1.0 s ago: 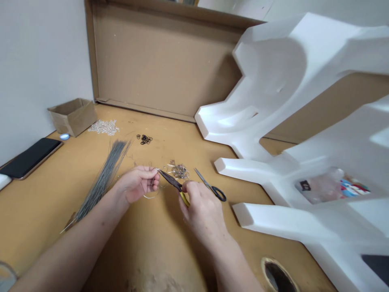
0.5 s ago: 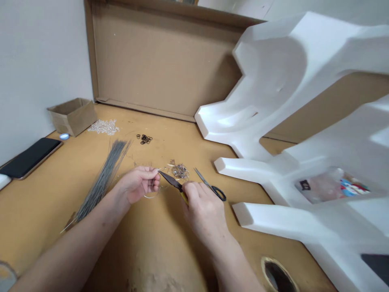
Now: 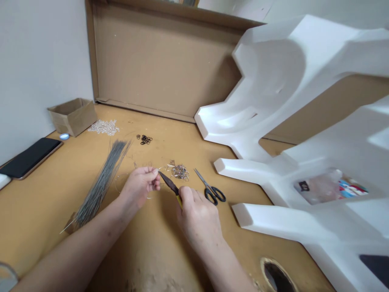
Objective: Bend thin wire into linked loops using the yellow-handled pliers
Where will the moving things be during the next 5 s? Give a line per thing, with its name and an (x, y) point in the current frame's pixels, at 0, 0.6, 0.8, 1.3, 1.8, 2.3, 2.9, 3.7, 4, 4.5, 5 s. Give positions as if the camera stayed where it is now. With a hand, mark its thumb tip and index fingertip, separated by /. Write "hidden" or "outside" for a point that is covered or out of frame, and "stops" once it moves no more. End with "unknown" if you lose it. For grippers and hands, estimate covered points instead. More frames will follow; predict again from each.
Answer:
yellow-handled pliers: (177, 192) (173, 197) (173, 195) (172, 197) (171, 197) (179, 188) (177, 185) (177, 187) (178, 184) (181, 183) (184, 183)
right hand: (188, 195)/(179, 199) (174, 199)/(173, 203) (172, 196)/(176, 203) (169, 199)/(175, 205) (168, 199)/(175, 205) (177, 189)/(181, 194) (179, 186)/(176, 180) (180, 187)/(177, 185) (175, 185)/(181, 195) (180, 186)/(174, 191) (185, 184)/(183, 193)

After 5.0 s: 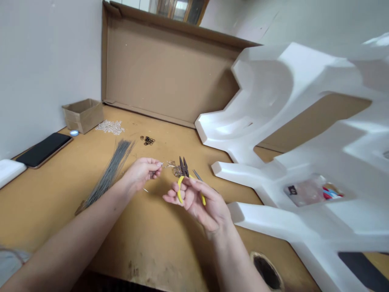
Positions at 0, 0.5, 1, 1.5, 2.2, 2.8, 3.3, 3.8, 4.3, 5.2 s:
yellow-handled pliers: (187, 176) (170, 166) (173, 175) (172, 176) (170, 178) (170, 179) (169, 179) (170, 178) (176, 181) (170, 181)
thin wire with loops: (162, 165) (153, 168) (151, 169) (160, 180) (161, 182) (160, 183) (159, 184) (159, 184) (150, 173) (148, 174)
left hand: (162, 165)/(160, 165) (155, 168)/(152, 168) (152, 168)/(149, 168) (162, 179)/(158, 180) (160, 183)/(159, 184) (160, 183)/(158, 184) (159, 184)/(156, 187) (159, 185)/(156, 187) (155, 173)/(149, 175) (150, 173)/(147, 174)
right hand: (187, 177)/(186, 185) (169, 174)/(172, 177) (169, 179)/(171, 187) (165, 178)/(164, 185) (164, 180)/(166, 189) (163, 180)/(166, 190) (163, 181)/(167, 192) (163, 180)/(166, 189) (169, 182)/(172, 186) (169, 181)/(172, 186)

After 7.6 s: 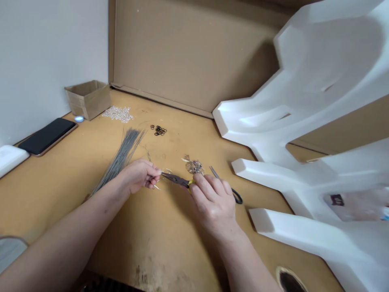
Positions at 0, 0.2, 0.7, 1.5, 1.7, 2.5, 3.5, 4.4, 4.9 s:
right hand: (191, 182)/(191, 192) (191, 182)/(191, 192) (185, 182)/(191, 193) (183, 182)/(190, 191) (183, 182)/(189, 188) (186, 182)/(190, 188) (185, 183)/(191, 191) stops

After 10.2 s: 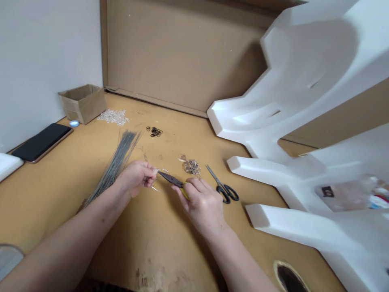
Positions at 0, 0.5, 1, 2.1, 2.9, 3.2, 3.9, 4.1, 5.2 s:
right hand: (176, 183)/(183, 193) (169, 186)/(187, 203) (171, 184)/(183, 203) (178, 181)/(184, 187) (183, 180)/(183, 187) (185, 181)/(183, 187) (185, 181)/(183, 187) (184, 181)/(182, 187) (182, 180)/(183, 190)

